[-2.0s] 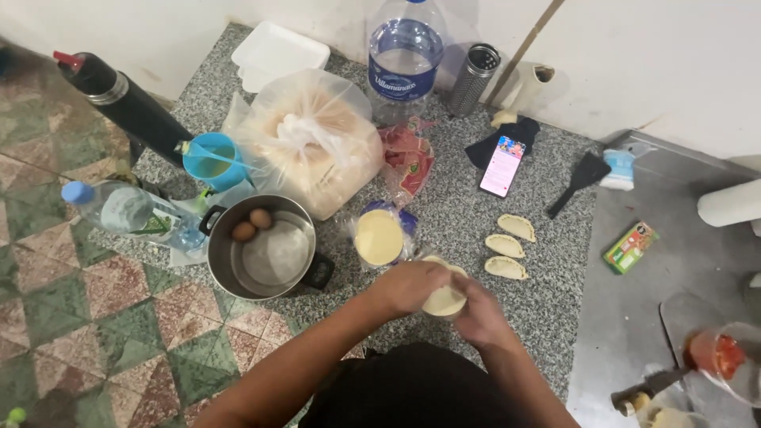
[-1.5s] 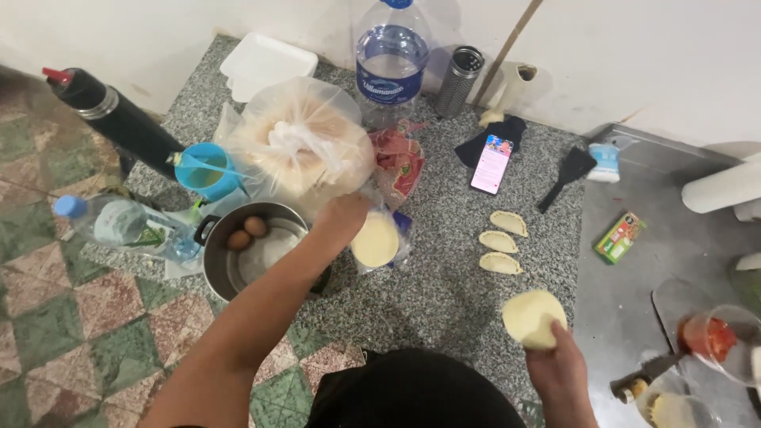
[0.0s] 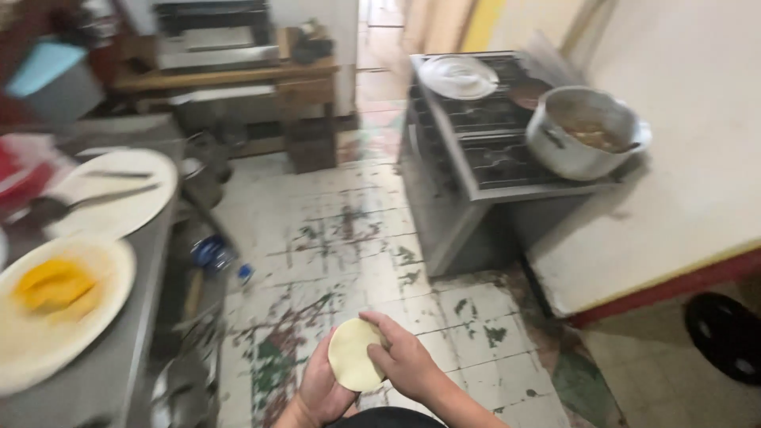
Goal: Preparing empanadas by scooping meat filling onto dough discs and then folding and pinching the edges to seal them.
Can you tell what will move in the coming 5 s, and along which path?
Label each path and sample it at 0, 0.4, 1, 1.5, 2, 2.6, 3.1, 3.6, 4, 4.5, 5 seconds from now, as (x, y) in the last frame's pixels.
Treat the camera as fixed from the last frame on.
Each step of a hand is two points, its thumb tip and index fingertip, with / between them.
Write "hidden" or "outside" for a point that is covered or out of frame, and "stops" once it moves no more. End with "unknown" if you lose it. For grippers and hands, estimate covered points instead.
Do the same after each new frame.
round empanada dough disc: (357, 354) (380, 231) (484, 151) (513, 132) (511, 141) (515, 139) (514, 142) (515, 139) (511, 140) (513, 135) (515, 135)
metal spoon: hidden hidden (614, 108) (594, 158) (585, 141) (590, 92) hidden hidden hidden hidden hidden
left hand: (337, 325)/(369, 319) (368, 211)/(393, 218) (473, 133)/(490, 145) (499, 116)/(515, 123) (497, 126)/(511, 131) (501, 124)/(515, 130) (500, 127)/(513, 133) (501, 124)/(513, 131) (497, 125)/(509, 132) (500, 120)/(511, 128) (502, 121)/(514, 127)
right hand: (375, 347)/(363, 314) (482, 259)/(477, 249) (637, 138)/(627, 135) (587, 160)/(593, 161) (591, 156)/(599, 155) (593, 95)/(603, 108) (583, 136)/(591, 131) (582, 136)/(580, 133) (595, 134)/(587, 137) (572, 125)/(561, 132) (566, 131)/(556, 135)

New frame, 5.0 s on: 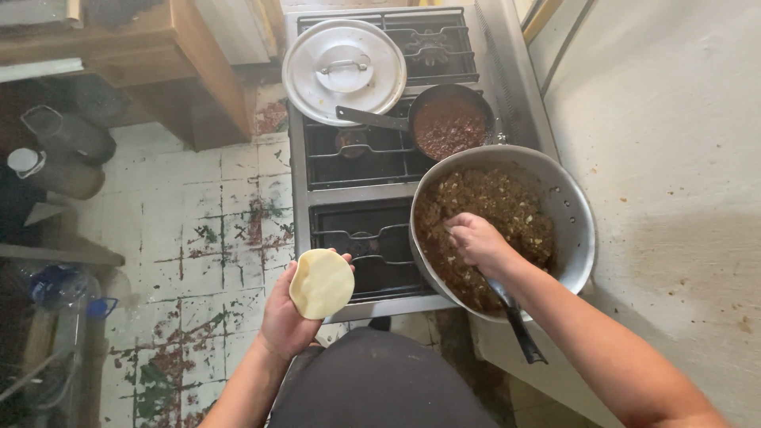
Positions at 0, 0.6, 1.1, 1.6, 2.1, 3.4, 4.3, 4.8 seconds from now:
round empanada dough disc: (321, 283) (383, 227) (482, 193) (477, 190) (466, 190) (351, 253) stops
metal spoon: hidden (496, 222) (510, 219) (506, 227) (506, 219) (466, 222) (485, 221) (484, 224)
left hand: (294, 260)/(333, 253) (358, 198)/(392, 196) (455, 166)/(478, 169) (450, 161)/(476, 162) (439, 164)/(470, 159) (321, 231)/(355, 218) stops
right hand: (454, 231)/(442, 228) (514, 238)/(505, 228) (519, 244)/(510, 223) (507, 252)/(502, 229) (514, 251)/(504, 225) (486, 228)/(477, 222) (501, 226)/(494, 223) (506, 233)/(496, 227)

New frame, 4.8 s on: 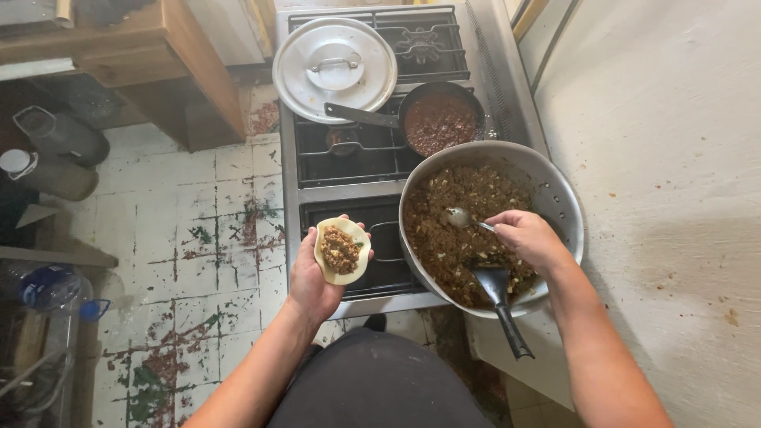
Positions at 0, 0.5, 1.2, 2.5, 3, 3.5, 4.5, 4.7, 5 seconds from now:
round empanada dough disc: (341, 250) (360, 242) (386, 223) (331, 276) (290, 309) (180, 384) outside outside outside
metal spoon: (476, 222) (445, 224) (417, 236) (517, 267) (517, 267) (517, 267) hidden hidden hidden
left hand: (312, 229)/(345, 217) (330, 218)/(365, 208) (353, 195)/(392, 189) (299, 248)/(341, 237) (255, 295)/(285, 280) (149, 396)/(164, 363) outside outside outside
right hand: (498, 230)/(489, 225) (480, 253)/(464, 233) (459, 277)/(438, 249) (410, 320)/(396, 293) (307, 298)/(309, 303) (189, 388)/(200, 365) outside outside outside

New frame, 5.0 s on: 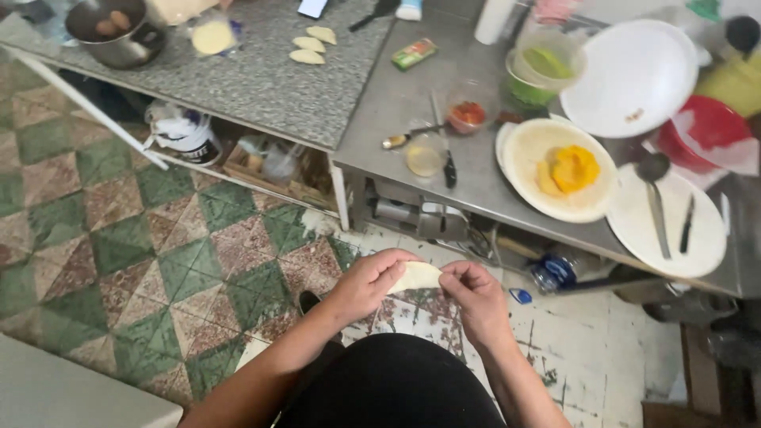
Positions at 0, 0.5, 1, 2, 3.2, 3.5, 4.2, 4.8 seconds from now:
round empanada dough disc: (415, 276) (314, 173) (296, 99) (277, 15) (256, 13) (253, 11) (247, 15) (245, 22)
left hand: (401, 266)/(420, 260) (302, 158)/(312, 161) (284, 85)/(293, 85) (262, 2)/(268, 3) (239, 8)/outside (237, 7)/outside (237, 3)/(240, 5) (237, 9)/(245, 13)
right hand: (439, 276)/(439, 270) (336, 171)/(332, 169) (305, 96)/(302, 98) (285, 17)/(288, 23) (268, 10)/(272, 16) (262, 2)/(265, 8) (257, 15)/(261, 21) (257, 21)/(260, 24)

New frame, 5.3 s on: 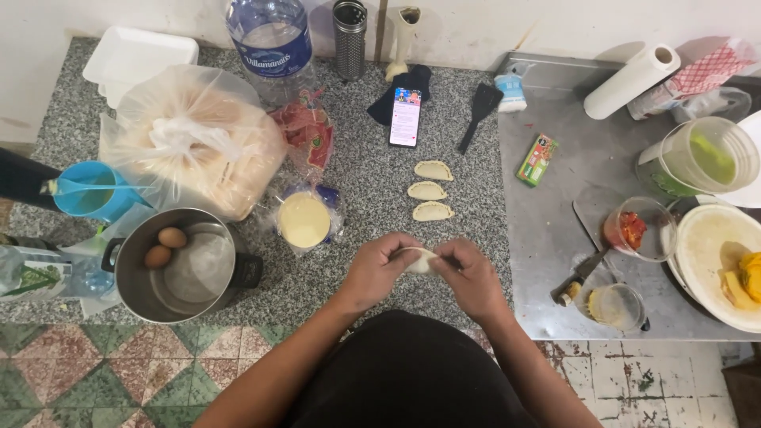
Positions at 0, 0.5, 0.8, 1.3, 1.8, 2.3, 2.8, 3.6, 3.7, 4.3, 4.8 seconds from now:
round empanada dough disc: (419, 259) (420, 258) (422, 260) (426, 270) (428, 277) (427, 271) (419, 268) (412, 281) (411, 278) (406, 268) (404, 267)
left hand: (418, 249)/(424, 247) (414, 245)/(420, 242) (415, 248)/(420, 243) (422, 264)/(420, 261) (423, 270)/(421, 265) (416, 256)/(419, 245) (428, 267)/(427, 253) (424, 263)/(425, 267) (421, 256)/(422, 263) (411, 241)/(417, 245) (407, 241)/(412, 245)
right hand: (436, 259)/(434, 254) (437, 270)/(437, 261) (438, 278)/(440, 258) (438, 269)/(430, 259) (427, 273)/(421, 264) (430, 261)/(425, 253) (431, 254)/(428, 248) (421, 264)/(420, 246) (421, 260)/(421, 247) (417, 257)/(419, 250) (412, 262)/(417, 255)

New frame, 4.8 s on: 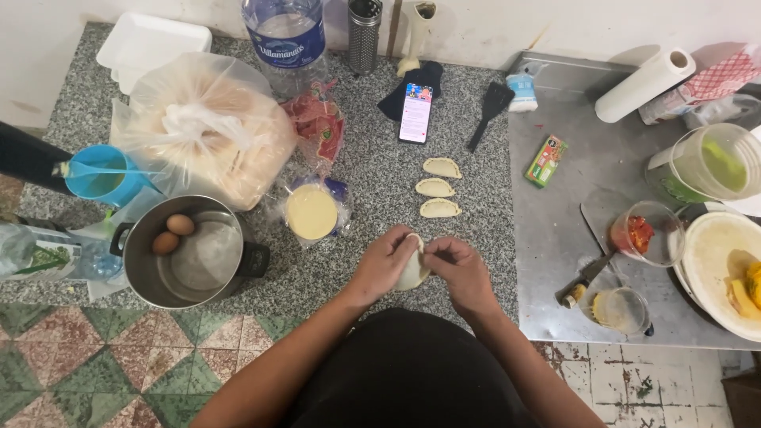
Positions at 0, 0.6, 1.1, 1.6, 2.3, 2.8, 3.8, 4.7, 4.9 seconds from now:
round empanada dough disc: (411, 263) (412, 262) (414, 247) (413, 242) (415, 236) (410, 232) (407, 224) (400, 219) (400, 216)
left hand: (416, 237)/(420, 241) (419, 241)/(416, 240) (436, 269)/(411, 228) (436, 264)/(408, 226) (432, 260)/(404, 219) (428, 254)/(397, 216) (424, 247)/(389, 210) (414, 240)/(382, 206) (414, 239)/(384, 206)
right hand: (420, 258)/(424, 251) (419, 257)/(424, 251) (425, 252)/(431, 246) (425, 253)/(432, 246) (427, 246)/(434, 238) (425, 243)/(431, 235) (425, 241)/(432, 235) (423, 242)/(430, 240) (419, 248)/(424, 238)

